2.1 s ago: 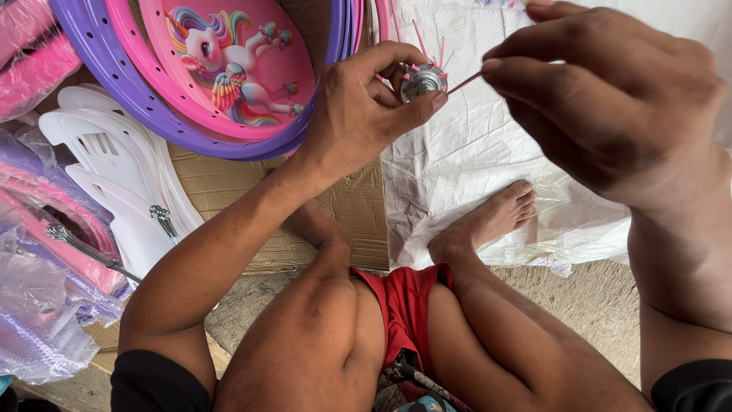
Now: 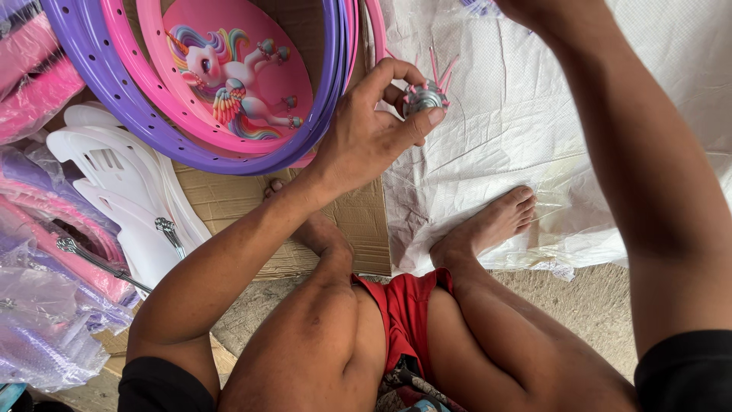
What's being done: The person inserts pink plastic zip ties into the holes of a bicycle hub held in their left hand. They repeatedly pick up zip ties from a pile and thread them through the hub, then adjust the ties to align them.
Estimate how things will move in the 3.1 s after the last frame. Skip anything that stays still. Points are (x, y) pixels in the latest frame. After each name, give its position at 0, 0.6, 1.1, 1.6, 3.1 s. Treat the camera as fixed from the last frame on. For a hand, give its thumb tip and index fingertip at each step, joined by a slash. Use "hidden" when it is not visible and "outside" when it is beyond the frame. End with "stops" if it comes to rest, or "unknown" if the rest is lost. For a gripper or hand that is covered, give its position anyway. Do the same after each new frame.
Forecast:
silver bicycle hub with pink spokes: (426, 102) (432, 133) (425, 142) (437, 117) (432, 100)
thin pink spoke: hidden hidden (510, 45) (562, 86) (524, 145)
left hand: (437, 117)/(423, 81) (438, 153)/(429, 117) (433, 162)/(422, 128) (443, 138)/(430, 97) (448, 124)/(432, 80)

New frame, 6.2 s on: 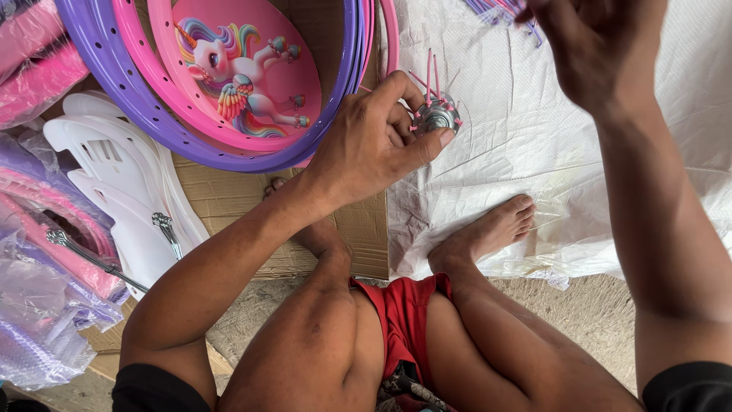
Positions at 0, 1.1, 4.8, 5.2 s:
silver bicycle hub with pink spokes: (437, 119) (460, 117) (443, 114) (438, 106)
left hand: (445, 138)/(417, 110) (471, 139)/(438, 108) (457, 133)/(424, 107) (448, 118)/(418, 100)
right hand: outside (512, 130)/(511, 98) unknown

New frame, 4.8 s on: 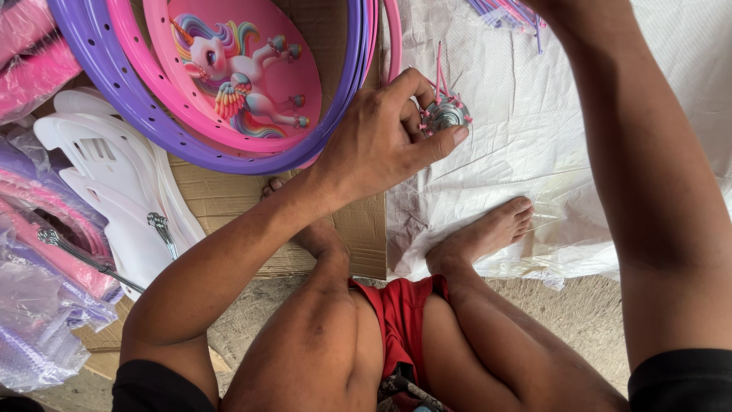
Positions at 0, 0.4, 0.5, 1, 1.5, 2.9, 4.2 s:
silver bicycle hub with pink spokes: (446, 117) (442, 110) (442, 108) (442, 90) (446, 89) (452, 84) (446, 102)
thin pink spoke: hidden (541, 60) (534, 93) (508, 113) (546, 119) hidden hidden
left hand: (461, 137)/(427, 109) (453, 122)/(421, 102) (450, 116)/(420, 101) (449, 95)/(421, 85) (459, 102)/(423, 85) (463, 96)/(429, 81) (423, 86)/(419, 103)

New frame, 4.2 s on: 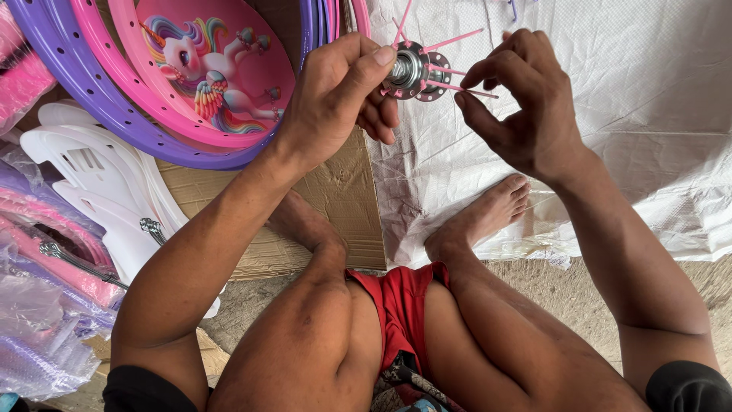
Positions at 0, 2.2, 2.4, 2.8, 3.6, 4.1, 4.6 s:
silver bicycle hub with pink spokes: (413, 72) (425, 114) (417, 105) (426, 96) (426, 106) (425, 101) (429, 105)
thin pink spoke: hidden hidden (476, 4) (551, 50) (471, 131) hidden hidden
left hand: (384, 55)/(388, 78) (430, 143)/(414, 106) (420, 128)/(399, 104) (426, 115)/(400, 99) (433, 123)/(399, 109) (432, 118)/(399, 104) (447, 130)/(407, 103)

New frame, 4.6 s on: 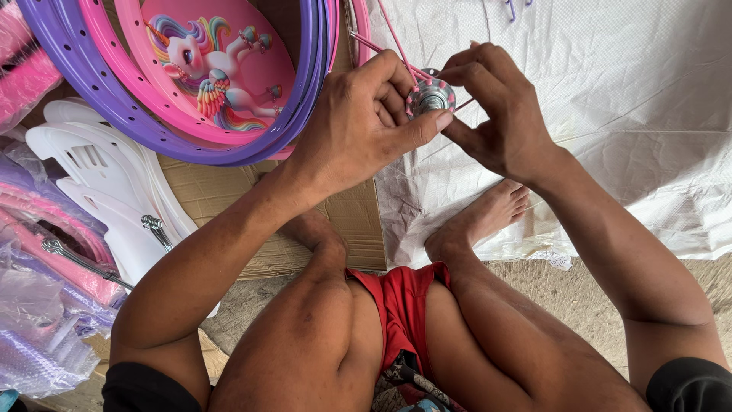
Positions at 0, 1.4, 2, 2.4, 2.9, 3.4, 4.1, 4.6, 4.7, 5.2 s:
silver bicycle hub with pink spokes: (431, 100) (471, 127) (480, 149) (488, 150) (496, 147) (488, 155) (462, 150) (480, 117) (464, 109) (450, 130)
left hand: (449, 123)/(409, 97) (466, 143)/(457, 88) (449, 135)/(454, 120) (449, 138)/(457, 121) (466, 132)/(465, 111) (444, 140)/(447, 119) (418, 128)/(423, 117) (440, 150)/(433, 97) (428, 144)/(421, 95) (410, 154)/(412, 117)
right hand: (431, 122)/(442, 78) (466, 141)/(493, 127) (471, 171)/(498, 107) (488, 153)/(490, 115) (479, 159)/(504, 123) (485, 169)/(484, 128) (472, 157)/(458, 126) (486, 117)/(499, 87) (489, 117)/(502, 96) (465, 132)/(460, 99)

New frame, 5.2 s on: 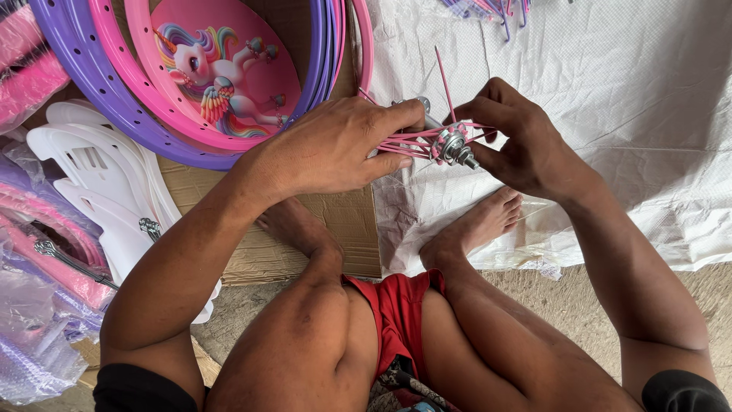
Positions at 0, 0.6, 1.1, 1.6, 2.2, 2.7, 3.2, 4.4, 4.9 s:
silver bicycle hub with pink spokes: (446, 141) (429, 143) (427, 158) (438, 160) (438, 161) (441, 159) (440, 159) (442, 155) (443, 143)
left hand: (408, 163)/(410, 127) (393, 150)/(396, 127) (391, 175)/(387, 158) (399, 168)/(394, 174) (390, 179)/(390, 177) (393, 172)/(406, 171) (393, 167)/(408, 161) (380, 173)/(392, 164) (392, 174)/(395, 155)
right hand: (460, 143)/(456, 112) (456, 167)/(446, 154) (465, 175)/(443, 175) (478, 168)/(452, 170) (472, 171)/(458, 177) (471, 166)/(459, 171) (470, 166)/(459, 171) (470, 163)/(461, 168) (467, 155)/(454, 160)

